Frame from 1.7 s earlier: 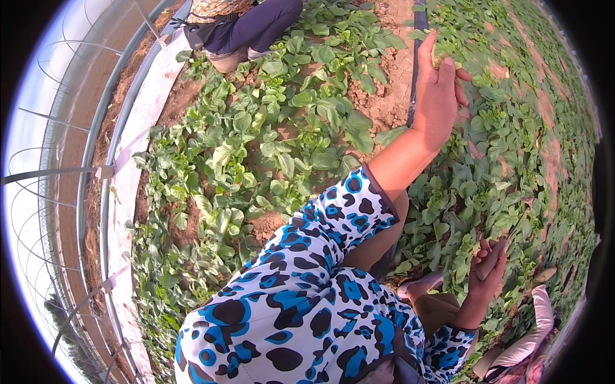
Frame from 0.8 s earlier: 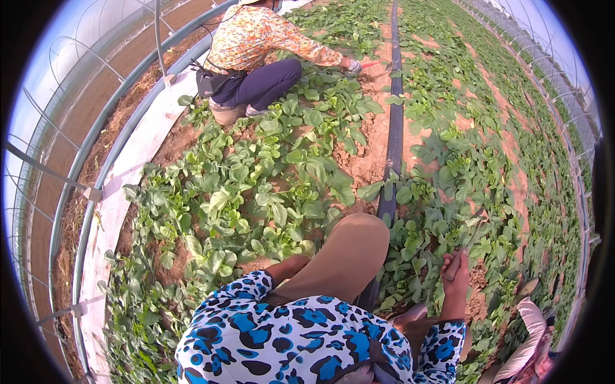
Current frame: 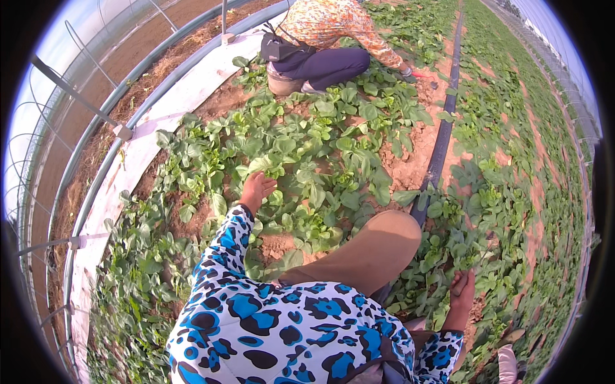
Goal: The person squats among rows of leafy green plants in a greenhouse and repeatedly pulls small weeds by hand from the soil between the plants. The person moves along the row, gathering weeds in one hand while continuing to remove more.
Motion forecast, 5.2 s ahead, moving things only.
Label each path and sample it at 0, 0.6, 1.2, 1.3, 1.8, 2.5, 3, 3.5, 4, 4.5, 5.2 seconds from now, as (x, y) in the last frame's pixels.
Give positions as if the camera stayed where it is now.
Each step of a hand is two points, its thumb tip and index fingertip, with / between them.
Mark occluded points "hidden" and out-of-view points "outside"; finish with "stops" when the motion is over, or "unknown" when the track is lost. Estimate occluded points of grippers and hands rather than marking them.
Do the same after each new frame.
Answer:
small hand hoe with wooden handle: (470, 268) (482, 271) (477, 276) (466, 270) (473, 243) (467, 234) (469, 234) (466, 240) (490, 251) (478, 256) (491, 265)
left hand: (261, 174)/(262, 173) (390, 213)/(388, 207) (427, 295)/(438, 289) (413, 303)/(423, 299) (416, 307)/(430, 306) (430, 293)/(442, 294) (429, 294)/(441, 296) (431, 292)/(445, 295) (426, 285)/(438, 288) stops
right hand: (472, 271)/(464, 271) (479, 279)/(468, 277) (465, 281)/(460, 282) (454, 279)/(451, 281) (460, 254)/(468, 254) (457, 240)/(462, 240) (462, 248)/(467, 245) (460, 254)/(465, 249) (480, 259)/(485, 257) (467, 265)/(474, 262) (481, 271)/(486, 269)

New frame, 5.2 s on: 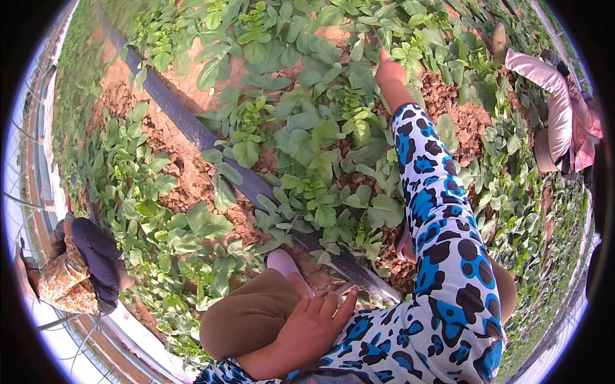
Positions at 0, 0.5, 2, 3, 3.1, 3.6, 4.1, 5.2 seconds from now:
small hand hoe with wooden handle: (380, 45) (374, 70) (184, 298) (198, 282) (198, 285) (200, 284) (236, 255) (337, 235)
bunch of green and yellowish weed leaves: hidden hidden hidden hidden hidden hidden (297, 237) (380, 271)
left hand: (334, 319)/(352, 293) (337, 324)/(356, 298) (178, 284)/(188, 258) (213, 275)/(229, 253) (213, 276)/(229, 254) (215, 276)/(230, 252) (267, 268)/(280, 244) (379, 247)/(377, 234)
right hand: (384, 67)/(384, 54) (384, 98)/(385, 79) (240, 200)/(244, 196) (304, 92)/(303, 91) (299, 90)/(298, 88) (316, 87)/(317, 87) (326, 245)/(330, 231) (381, 288)/(389, 275)

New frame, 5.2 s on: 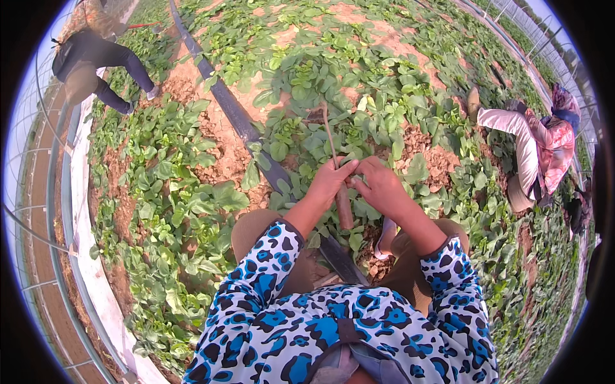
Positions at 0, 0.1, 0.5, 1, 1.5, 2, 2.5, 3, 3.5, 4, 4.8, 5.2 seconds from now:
small hand hoe with wooden handle: (333, 155) (330, 160) (319, 152) (323, 156) (399, 100) (407, 83) (409, 91) (385, 104) (326, 138) (302, 142) (325, 144) (327, 140)
bunch of green and yellowish weed leaves: (354, 167) (349, 164) (345, 160) (332, 155) (327, 165) (307, 160) (310, 158) (316, 177) (328, 177) (312, 156) (326, 154) (330, 149)
left hand: (354, 160)/(354, 163) (351, 161)/(351, 166) (331, 153)/(337, 152) (315, 142)/(325, 143) (320, 158)/(317, 154) (314, 155)/(310, 151) (309, 155)/(303, 154) (317, 162)/(319, 158) (330, 157)/(333, 157) (324, 147)/(324, 148) (339, 150)/(334, 146) (344, 151)/(334, 142)
right hand: (355, 182)/(359, 172) (352, 186)/(357, 176) (335, 198)/(346, 182) (328, 186)/(332, 170) (385, 116)/(377, 124) (385, 103)/(381, 108) (384, 105)/(380, 117) (380, 127)/(377, 136) (342, 169)/(346, 167) (298, 215)/(291, 202) outside outside

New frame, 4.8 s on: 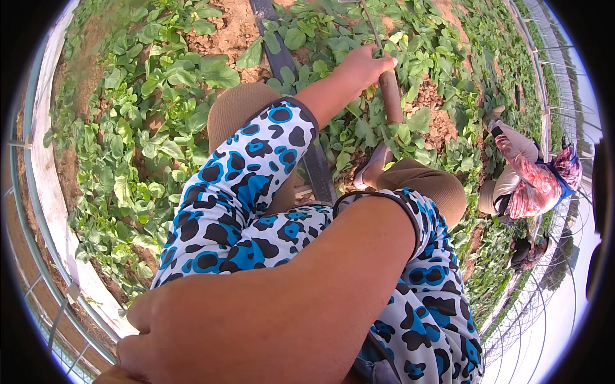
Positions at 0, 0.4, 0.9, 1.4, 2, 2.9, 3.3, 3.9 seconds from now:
small hand hoe with wooden handle: (380, 48) (383, 45) (366, 41) (363, 64) (303, 161) (298, 176) (304, 178) (294, 149)
bunch of green and yellowish weed leaves: (376, 58) (382, 56) (355, 64) (337, 74) (285, 75) (275, 80) (282, 82) (280, 85)
left hand: (396, 61)/(384, 55) (402, 65)/(385, 52) (384, 44)/(379, 37) (369, 48)/(364, 52) (333, 44)/(331, 44) (320, 45)/(316, 45) (320, 47)/(316, 46) (328, 53)/(321, 53)
right hand: outside outside (296, 318)/(289, 344) (376, 82)/(381, 77) (313, 181)/(322, 173) (306, 191)/(314, 185) (313, 193)/(320, 187) (300, 166)/(309, 167)

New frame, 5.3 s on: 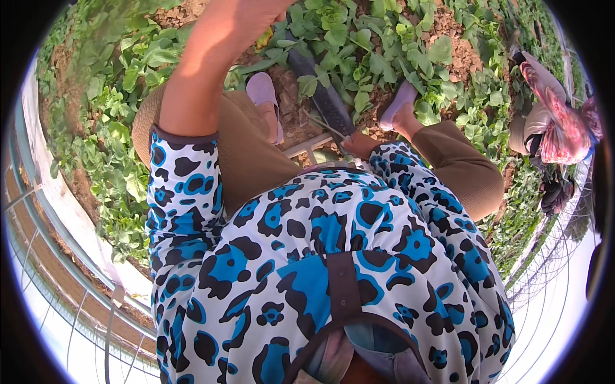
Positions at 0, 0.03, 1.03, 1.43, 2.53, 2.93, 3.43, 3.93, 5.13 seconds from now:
small hand hoe with wooden handle: (330, 129) (329, 129) (306, 93) (319, 114) (314, 101) (307, 90) (319, 97) (326, 124) (370, 94)
bunch of green and yellowish weed leaves: (263, 36) (259, 39) outside outside outside outside (283, 23) (269, 30) outside
right hand: (342, 140)/(352, 146) (343, 142)/(354, 148) (312, 107)/(322, 121) (325, 126)/(334, 139) (321, 116)/(332, 121) (315, 109)/(323, 111) (319, 121)/(326, 117) (330, 136)/(338, 137) (387, 124)/(398, 110)

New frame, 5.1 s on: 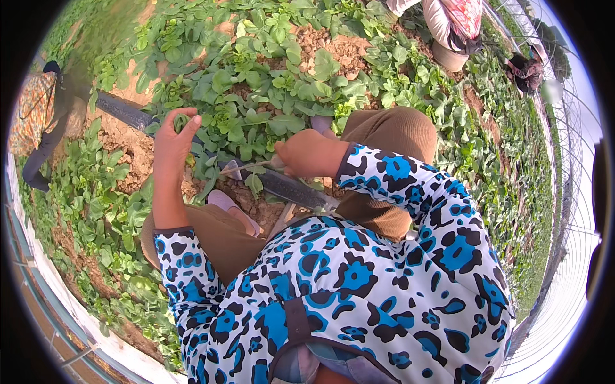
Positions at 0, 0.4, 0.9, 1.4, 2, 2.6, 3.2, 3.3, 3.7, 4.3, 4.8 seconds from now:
small hand hoe with wooden handle: (263, 163) (310, 92) (349, 73) (320, 70) (308, 72) (318, 68) (331, 87) (332, 92) (331, 88) (322, 72) (325, 78)
bunch of green and yellowish weed leaves: (183, 125) (196, 125) (206, 131) (208, 133) (209, 136) (207, 138) (203, 142) stops
left hand: (200, 116)/(196, 114) (216, 114)/(212, 112) (222, 121)/(218, 117) (224, 127)/(220, 126) (226, 130)/(223, 128) (225, 134)/(221, 130) (223, 136)/(221, 132) (222, 137)/(219, 134) stops
right hand: (291, 172)/(292, 156) (347, 108)/(357, 91) (349, 85)/(355, 88) (321, 78)/(327, 75) (314, 83)/(321, 78) (320, 82)/(328, 75) (336, 100)/(342, 98) (336, 100)/(339, 102) (333, 92)/(331, 99) (323, 89)/(329, 79) (328, 106)/(335, 92)

